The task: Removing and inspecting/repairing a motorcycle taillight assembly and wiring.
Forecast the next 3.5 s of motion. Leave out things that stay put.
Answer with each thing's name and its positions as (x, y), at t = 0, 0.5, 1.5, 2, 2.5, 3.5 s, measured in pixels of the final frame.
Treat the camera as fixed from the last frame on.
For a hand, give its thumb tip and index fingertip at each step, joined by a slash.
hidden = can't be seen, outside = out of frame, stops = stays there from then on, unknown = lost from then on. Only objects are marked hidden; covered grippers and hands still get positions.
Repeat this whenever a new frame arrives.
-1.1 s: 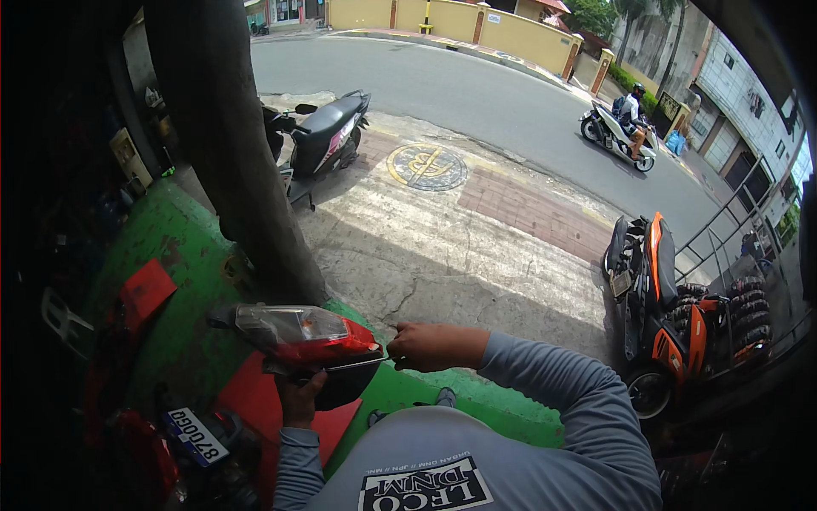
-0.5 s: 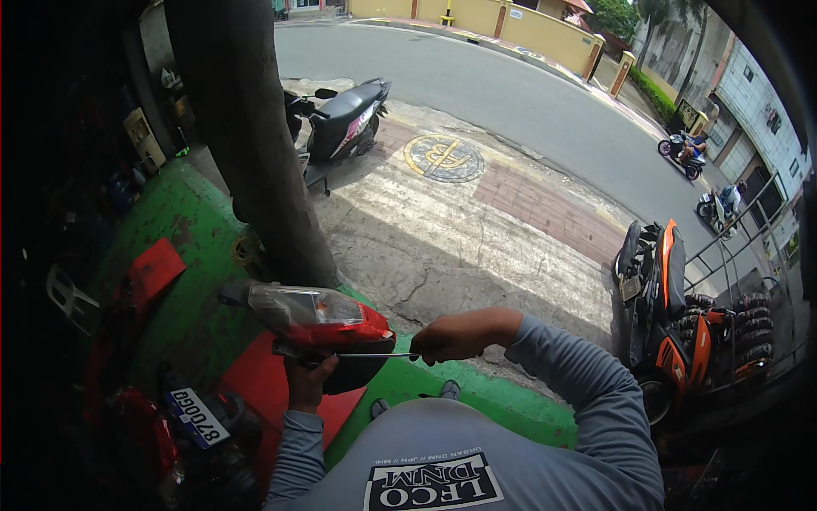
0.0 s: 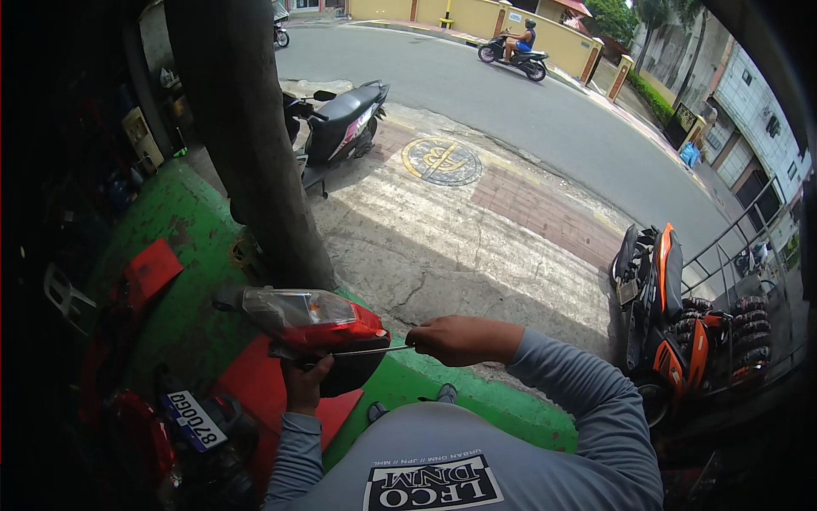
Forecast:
red and clear taillight assembly: (314, 330) (314, 330) (300, 337) (284, 344) (259, 346) (213, 313)
black-handled screwdriver: (403, 347) (402, 344) (384, 342) (363, 347) (343, 352) (392, 266)
left hand: (332, 362)/(313, 342) (330, 361)/(315, 347) (329, 367)/(314, 354) (315, 374)/(295, 350) (292, 375)/(273, 356) (220, 322)/(203, 324)
right hand: (420, 358)/(409, 346) (422, 351)/(408, 340) (393, 343)/(395, 338) (349, 367)/(309, 360) (314, 369)/(289, 364) (383, 239)/(380, 236)

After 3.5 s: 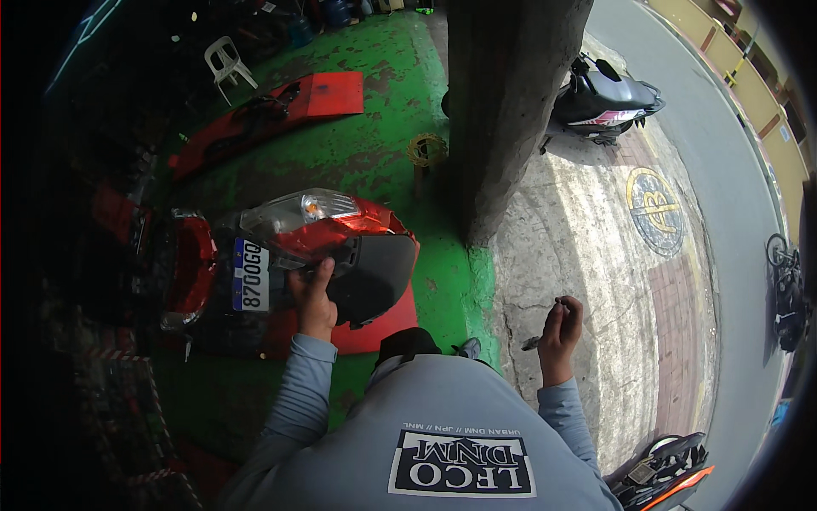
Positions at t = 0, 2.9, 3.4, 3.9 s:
red and clear taillight assembly: (329, 243) (294, 166) (341, 228) (347, 253)
left hand: (329, 262)/(311, 242) (290, 145)/(291, 155) (338, 218)/(346, 227) (341, 242)/(352, 253)
right hand: (560, 305)/(561, 299) (269, 146)/(270, 147) (310, 228)/(308, 231) (316, 247)/(315, 248)

